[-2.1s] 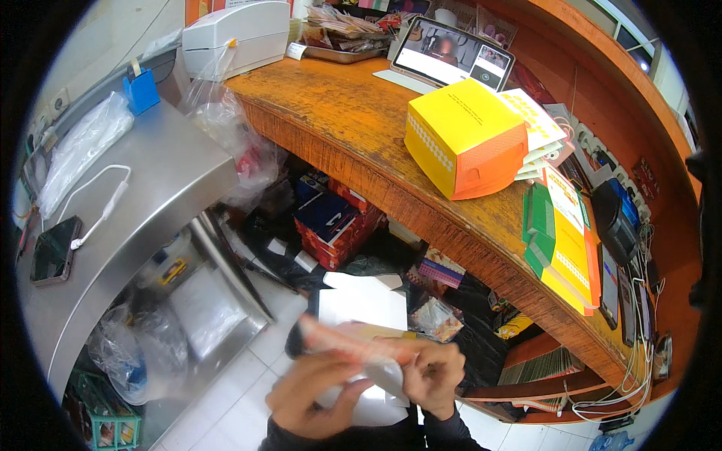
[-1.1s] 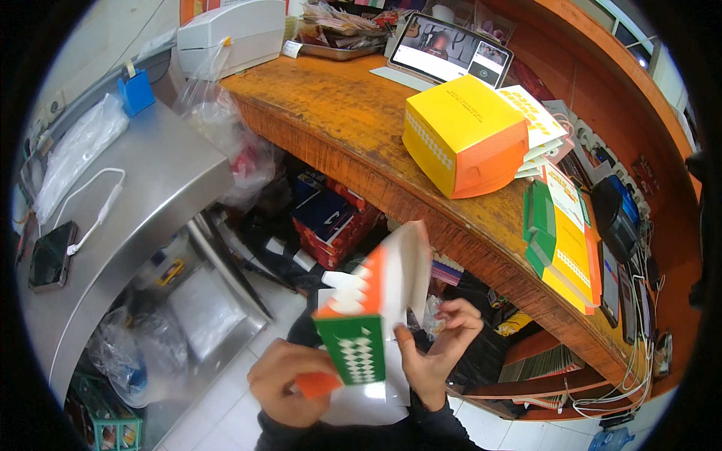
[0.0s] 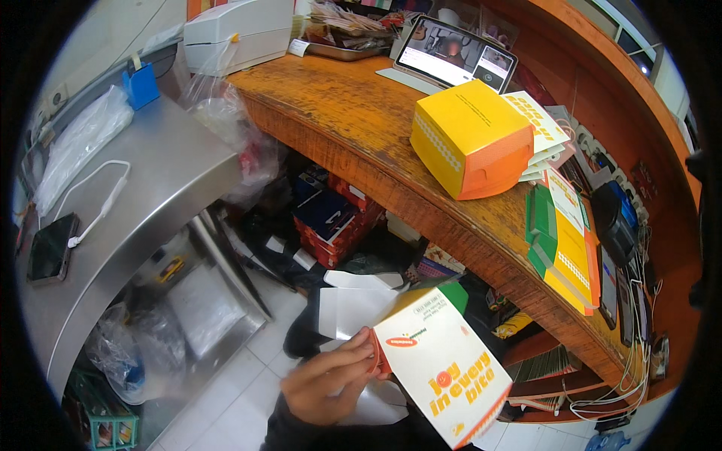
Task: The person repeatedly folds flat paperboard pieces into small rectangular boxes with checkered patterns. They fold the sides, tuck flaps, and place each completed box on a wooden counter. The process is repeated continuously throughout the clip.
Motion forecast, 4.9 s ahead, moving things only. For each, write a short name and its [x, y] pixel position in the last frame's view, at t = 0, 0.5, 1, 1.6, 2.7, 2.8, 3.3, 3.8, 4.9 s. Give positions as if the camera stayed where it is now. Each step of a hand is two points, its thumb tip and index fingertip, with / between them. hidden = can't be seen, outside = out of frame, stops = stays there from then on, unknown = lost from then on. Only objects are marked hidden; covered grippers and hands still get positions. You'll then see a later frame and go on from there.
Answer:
yellow, orange and green paperboard box: [438, 355] [364, 367] [306, 339] [299, 348] [358, 350] [368, 344] [380, 367] [385, 357] [374, 347]
left hand: [376, 371]/[372, 360] [329, 355]/[299, 348] [361, 401]/[336, 338] [360, 363]/[339, 328] [385, 415]/[422, 397] [409, 424]/[417, 374] [350, 361]/[352, 357] [374, 372]/[369, 362] [335, 347]/[318, 353]
right hand: [409, 353]/[435, 319] [390, 328]/[436, 296] [377, 345]/[370, 337] [372, 367]/[381, 359] [414, 324]/[416, 313] [410, 334]/[406, 323] [378, 366]/[405, 364] [416, 347]/[425, 336] [384, 372]/[400, 357]

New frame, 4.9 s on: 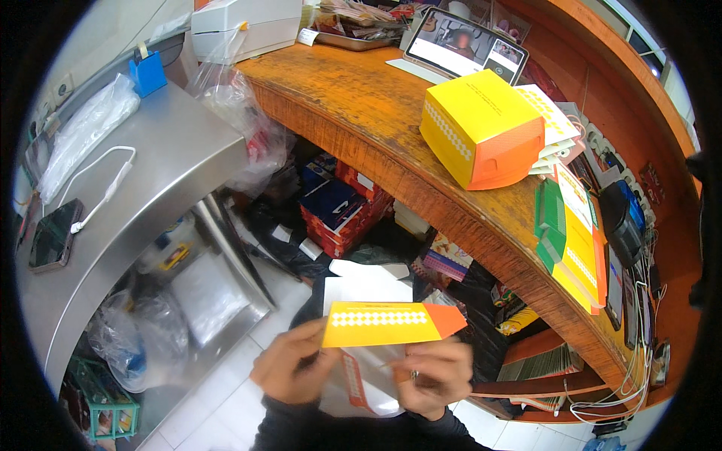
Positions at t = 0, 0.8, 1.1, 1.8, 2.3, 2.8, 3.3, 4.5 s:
yellow, orange and green paperboard box: [378, 338] [363, 308] [352, 345] [343, 338] [328, 324] [333, 296] [369, 311] [493, 127]
left hand: [339, 337]/[321, 343] [365, 360]/[353, 345] [351, 353]/[347, 342] [365, 372]/[361, 352] [359, 366]/[345, 338] [367, 358]/[357, 336] [370, 353]/[342, 311] [334, 339]/[300, 294]
right hand: [387, 365]/[405, 349] [387, 349]/[397, 342] [387, 355]/[396, 344] [375, 371]/[383, 358] [371, 372]/[370, 360] [371, 357]/[366, 347] [422, 359]/[391, 322] [469, 142]/[503, 127]

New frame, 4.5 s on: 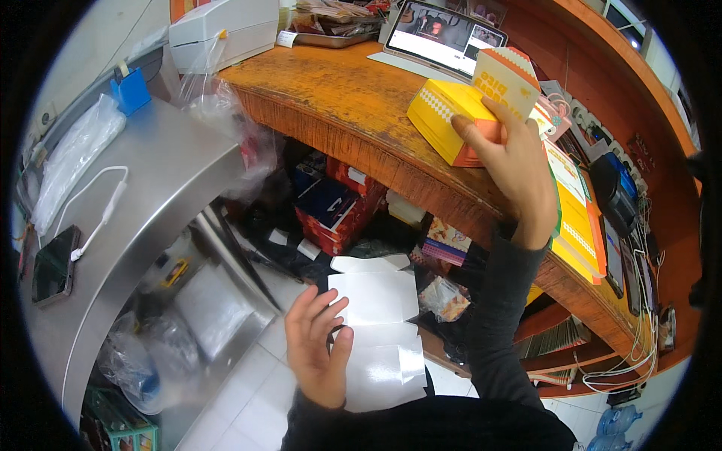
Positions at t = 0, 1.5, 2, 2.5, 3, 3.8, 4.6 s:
yellow, orange and green paperboard box: [378, 333] [376, 328] [376, 328] [376, 328] [376, 328] [376, 327] [382, 314]
left hand: [347, 329]/[308, 289] [358, 330]/[325, 297] [358, 329]/[327, 294] [359, 331]/[328, 294] [359, 331]/[326, 294] [359, 328]/[327, 302] [351, 307]/[342, 284]
right hand: [459, 124]/[490, 107] [383, 276]/[393, 250] [389, 276]/[391, 253] [399, 271]/[400, 258] [403, 268]/[402, 261] [403, 278]/[406, 258] [419, 276]/[431, 275]

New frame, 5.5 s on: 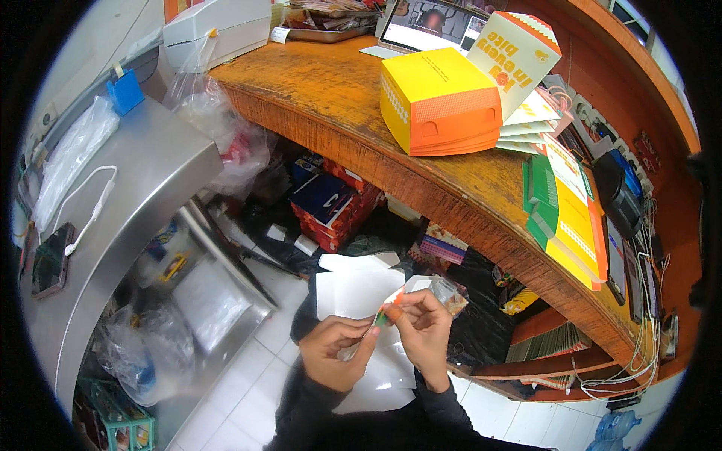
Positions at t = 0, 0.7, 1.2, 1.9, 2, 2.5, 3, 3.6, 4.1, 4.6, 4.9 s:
yellow, orange and green paperboard box: [378, 329] [403, 330] [412, 342] [404, 335] [406, 335] [405, 343] [392, 333] [388, 334] [394, 334] [389, 319] [396, 315]
left hand: [371, 332]/[368, 330] [369, 345]/[362, 341] [382, 359]/[371, 350] [361, 347]/[351, 352] [365, 347]/[356, 352] [362, 351]/[349, 348] [376, 355]/[374, 346] [363, 356]/[373, 348] [359, 351]/[363, 340] [371, 358]/[378, 351] [384, 363]/[384, 356]
right hand: [389, 307]/[394, 301] [366, 343]/[375, 323] [371, 351]/[378, 339] [353, 351]/[367, 342] [357, 349]/[373, 341] [357, 355]/[369, 345] [378, 348]/[386, 330] [379, 348]/[388, 333] [372, 351]/[382, 333] [398, 333]/[414, 322] [407, 328]/[421, 315]

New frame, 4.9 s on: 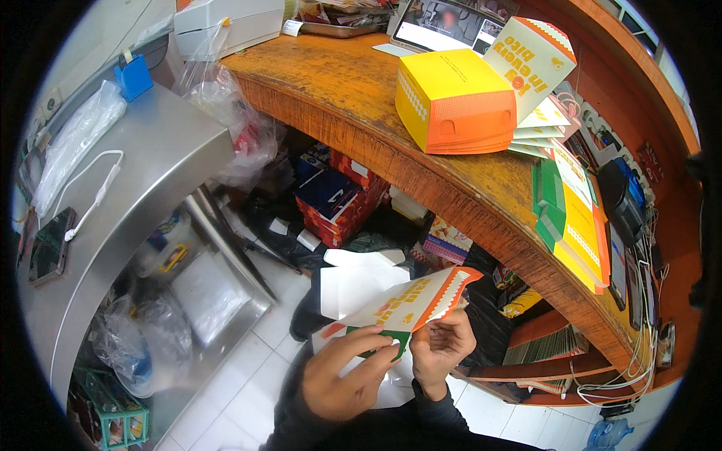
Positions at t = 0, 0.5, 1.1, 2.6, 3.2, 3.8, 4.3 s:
yellow, orange and green paperboard box: [404, 312] [416, 328] [400, 326] [337, 334] [340, 331] [376, 319] [412, 305]
left hand: [390, 360]/[392, 353] [383, 361]/[379, 353] [367, 351]/[341, 321] [356, 367]/[344, 342] [351, 361]/[326, 337] [355, 353]/[351, 337] [344, 345]/[343, 337]
right hand: [414, 326]/[428, 313] [381, 346]/[396, 331] [361, 370]/[360, 341] [382, 385]/[384, 380] [380, 346]/[391, 347] [402, 336]/[399, 310] [355, 374]/[383, 331]

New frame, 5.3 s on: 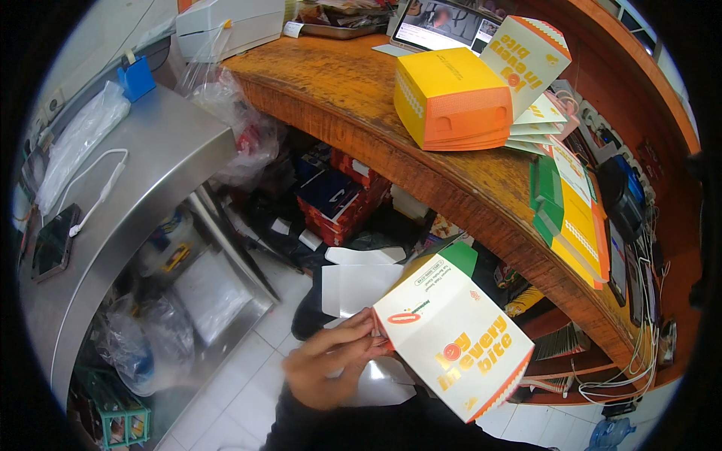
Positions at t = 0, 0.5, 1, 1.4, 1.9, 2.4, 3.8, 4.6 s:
yellow, orange and green paperboard box: [446, 333] [375, 352] [313, 302] [296, 332] [301, 323] [291, 344] [395, 337] [400, 326]
left hand: [377, 349]/[375, 335] [343, 336]/[312, 328] [346, 355]/[308, 294] [337, 328]/[311, 308] [360, 342]/[328, 308] [340, 339]/[315, 303] [370, 356]/[375, 334] [359, 341]/[350, 333]
right hand: [374, 349]/[394, 328] [405, 309]/[437, 277] [383, 330]/[360, 323] [377, 334]/[379, 324] [365, 347]/[370, 339] [361, 350]/[359, 336] [376, 352]/[419, 333] [367, 351]/[374, 324]

